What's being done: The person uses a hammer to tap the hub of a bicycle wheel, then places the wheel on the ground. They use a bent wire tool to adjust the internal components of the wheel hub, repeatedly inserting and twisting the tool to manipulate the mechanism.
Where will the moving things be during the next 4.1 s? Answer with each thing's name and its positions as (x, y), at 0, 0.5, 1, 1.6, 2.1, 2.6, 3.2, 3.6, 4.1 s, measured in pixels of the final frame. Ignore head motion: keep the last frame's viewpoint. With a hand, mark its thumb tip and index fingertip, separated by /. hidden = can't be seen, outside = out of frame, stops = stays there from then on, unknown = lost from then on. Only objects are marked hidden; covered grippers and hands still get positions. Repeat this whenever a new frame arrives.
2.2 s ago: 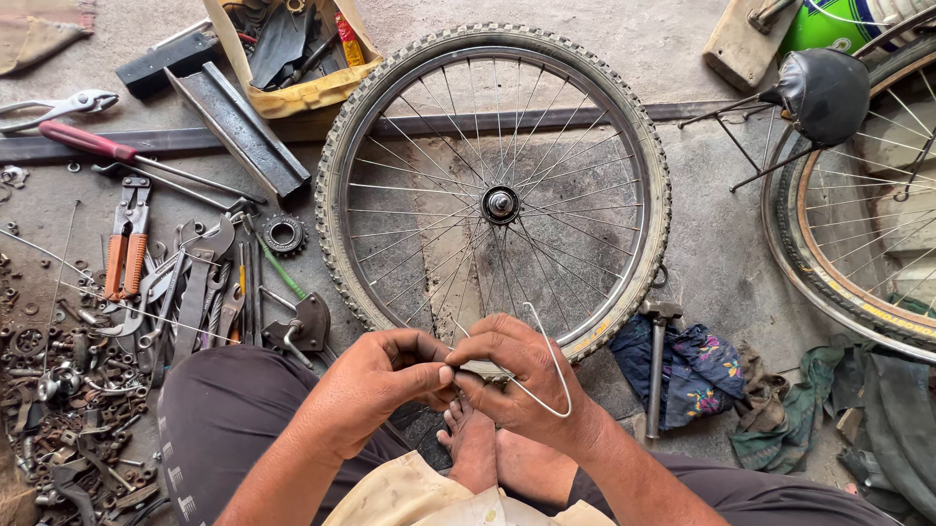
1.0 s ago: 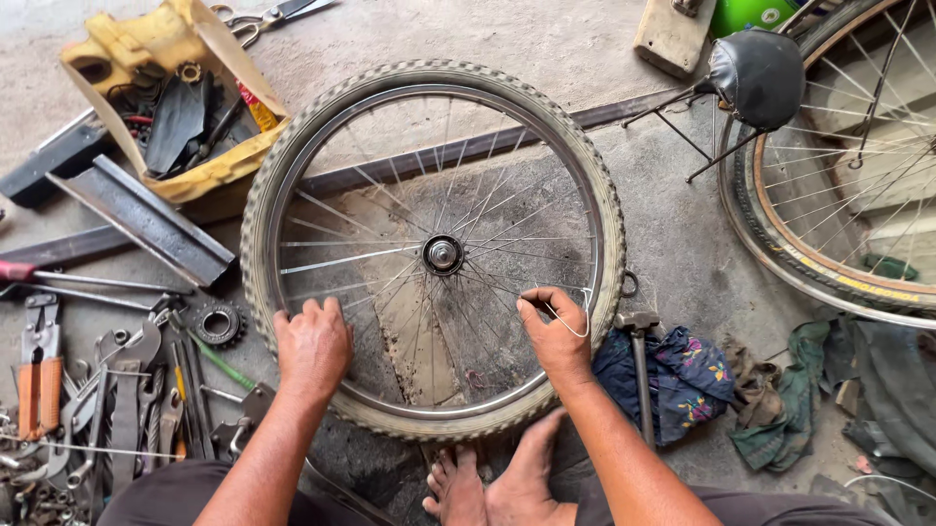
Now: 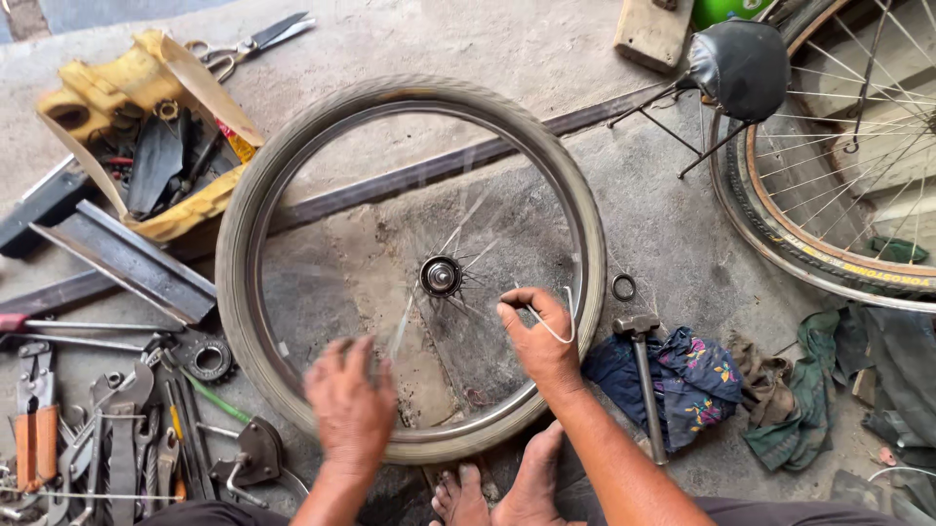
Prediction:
bicycle wheel with knobby tire: (418, 270) (425, 270) (408, 250) stops
bent wire tool: (557, 324) (538, 317) (506, 308) (495, 315) (522, 287) (513, 273) (497, 254) stops
left hand: (387, 366)/(367, 337) (406, 409)/(402, 377) (410, 351)/(409, 343) (426, 299)/(431, 300) (418, 290)/(416, 286) (415, 269)/(414, 262) (427, 273)/(429, 266) stops
right hand: (501, 308)/(505, 299) (490, 303)/(495, 295) (453, 296)/(457, 282) (435, 302)/(436, 285) (477, 270)/(467, 256) (482, 255)/(475, 248) (460, 271)/(458, 269) (448, 275)/(447, 269) (449, 272)/(448, 266)

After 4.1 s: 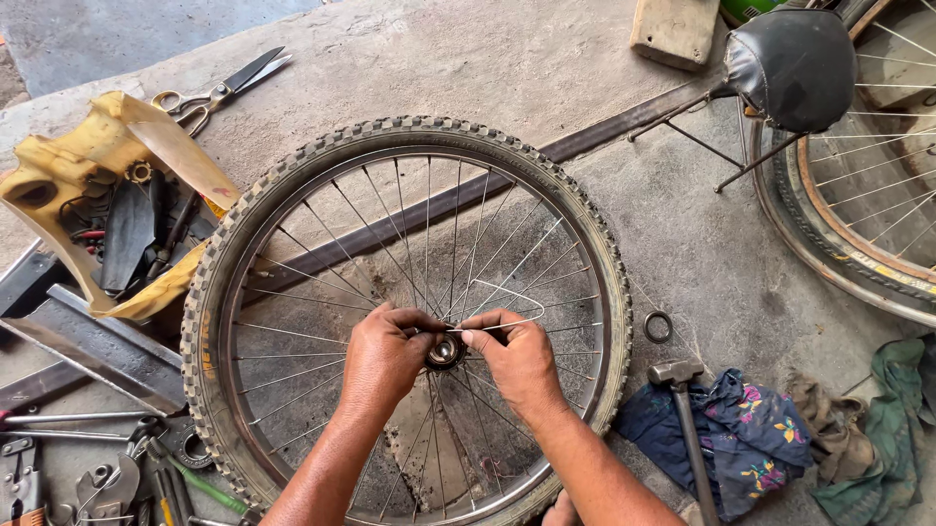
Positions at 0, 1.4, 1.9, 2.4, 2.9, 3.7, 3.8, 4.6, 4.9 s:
bent wire tool: (512, 307) (495, 317) (499, 297) (494, 299) (498, 302) (480, 306) (480, 305) (488, 310) (497, 313)
left hand: (434, 338)/(436, 331) (424, 348)/(435, 328) (417, 356)/(430, 334) (417, 360)/(430, 336) (417, 357)/(429, 337) (420, 350)/(420, 336) (418, 349)/(417, 336) (423, 365)/(422, 334) (427, 384)/(391, 323)

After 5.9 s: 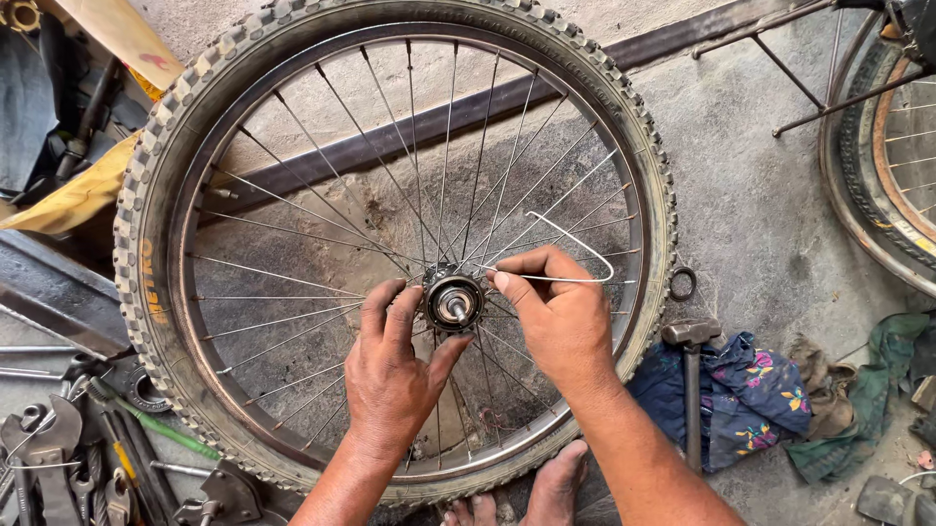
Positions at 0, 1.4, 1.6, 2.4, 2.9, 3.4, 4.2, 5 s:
bicycle wheel with knobby tire: (404, 257) (404, 257) (412, 251) (412, 244) (418, 238) (425, 241) (433, 239) (425, 247)
bent wire tool: (578, 260) (573, 264) (582, 265) (568, 287) (552, 296) (583, 294) (620, 295) (558, 265)
left hand: (468, 341)/(416, 285) (469, 340)/(419, 287) (468, 346)/(417, 280) (466, 336)/(418, 287) (466, 340)/(406, 282) (462, 329)/(385, 270) (385, 374)/(317, 331) (487, 413)/(446, 399)
right hand: (501, 275)/(500, 270) (504, 278)/(503, 272) (514, 279)/(513, 272) (502, 313)/(506, 302) (494, 322)/(498, 311) (516, 317)/(521, 307) (551, 318)/(553, 309) (504, 289)/(505, 282)

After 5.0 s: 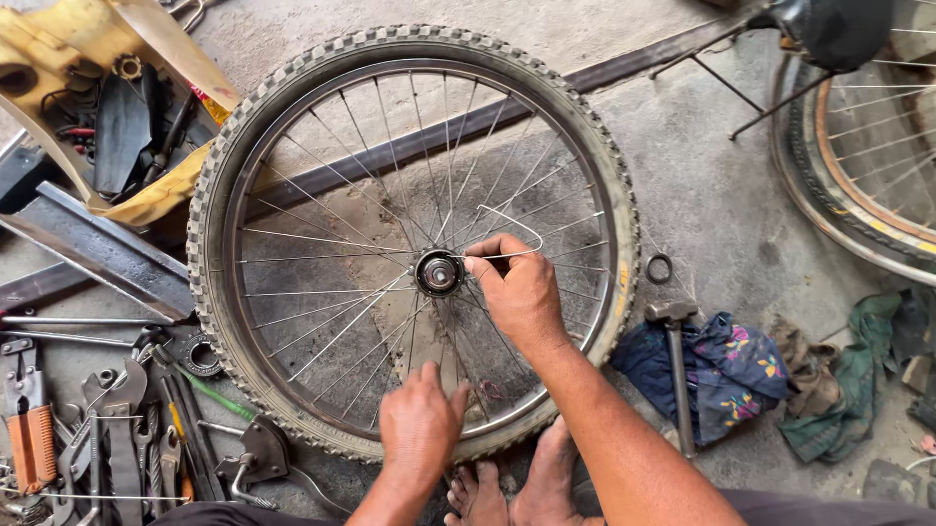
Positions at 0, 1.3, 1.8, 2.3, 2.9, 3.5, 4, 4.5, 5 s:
bent wire tool: (515, 240) (494, 241) (484, 243) (510, 237) (548, 245) (648, 302) (654, 397) (660, 489) outside
left hand: (469, 387)/(432, 374) (438, 311)/(401, 255) (441, 312)/(403, 256) (441, 312)/(403, 256) (454, 321)/(426, 271) (482, 406)/(472, 392) (488, 387)/(491, 377) (502, 432)/(511, 411) outside
right hand: (471, 261)/(473, 257) (455, 257)/(455, 250) (451, 260)/(454, 253) (457, 263)/(456, 254) (486, 289)/(487, 273) (566, 338)/(551, 321) (542, 506)/(523, 476) (570, 498)/(560, 458) outside

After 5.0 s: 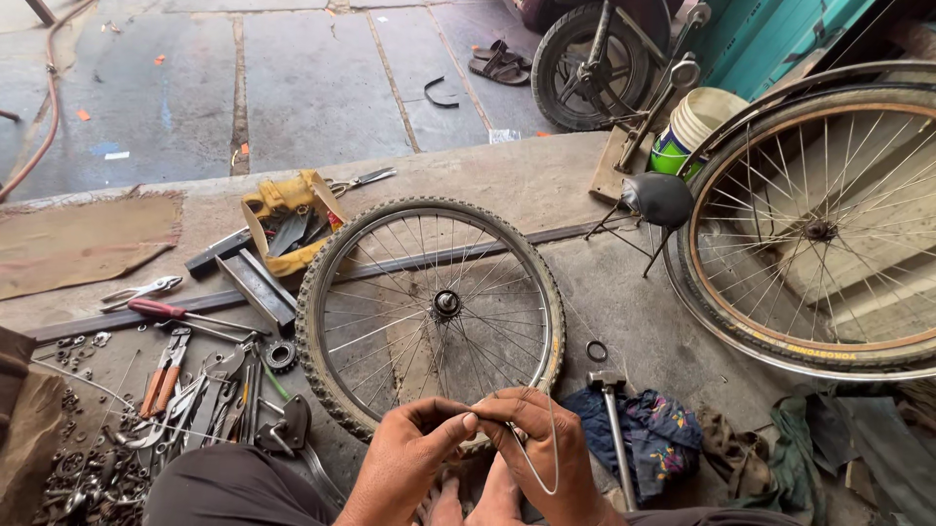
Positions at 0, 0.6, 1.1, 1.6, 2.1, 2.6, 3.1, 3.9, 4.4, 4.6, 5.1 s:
bent wire tool: (541, 456) (533, 477) (527, 482) (527, 490) (525, 486) (519, 483) (497, 454) (461, 382) (484, 316) (487, 310) (463, 304)
left hand: (472, 418)/(476, 422) (463, 426)/(467, 430) (465, 433)/(467, 432) (463, 441)/(463, 444) (465, 436)/(469, 436) (452, 435)/(465, 430) (446, 423)/(454, 425) (395, 402)/(396, 406) (362, 421)/(355, 424) (363, 427)/(356, 430) (375, 442)/(368, 446)
right hand: (478, 422)/(480, 404) (475, 439)/(476, 420) (472, 443)/(477, 426) (470, 447)/(479, 435) (466, 443)/(477, 429) (463, 441)/(474, 427) (453, 426)/(457, 409) (432, 374)/(434, 363) (470, 312)/(466, 308) (458, 317)/(456, 317) (435, 314)/(435, 315)

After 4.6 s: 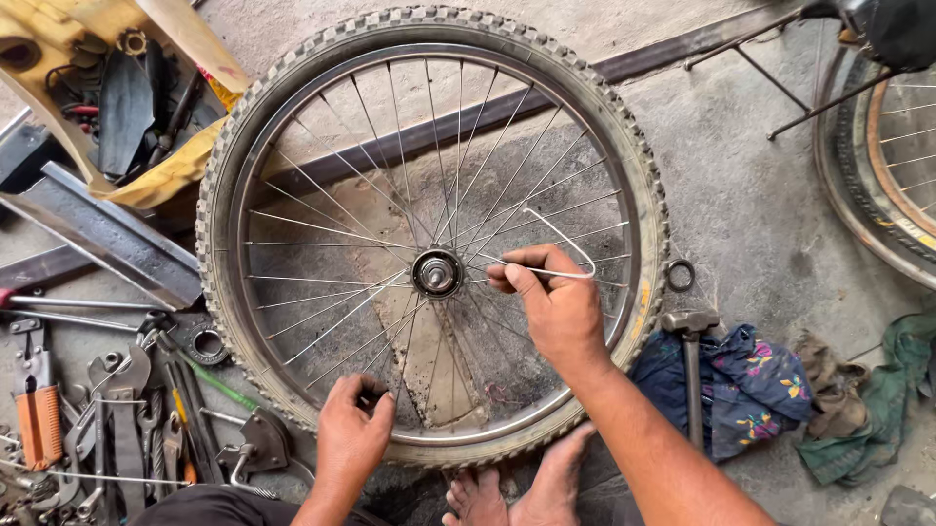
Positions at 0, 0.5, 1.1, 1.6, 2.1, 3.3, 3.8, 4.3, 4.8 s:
bent wire tool: (562, 254) (519, 241) (483, 255) (473, 285) (497, 258) stops
left hand: (387, 398)/(378, 398) (405, 408)/(398, 408) (400, 384)/(394, 387) (417, 296)/(409, 294) (439, 266)/(429, 266) (442, 269)/(441, 257) stops
right hand: (513, 268)/(508, 262) (472, 262)/(471, 258) (461, 266)/(462, 259) (465, 268)/(465, 258) (469, 264)/(470, 259) stops

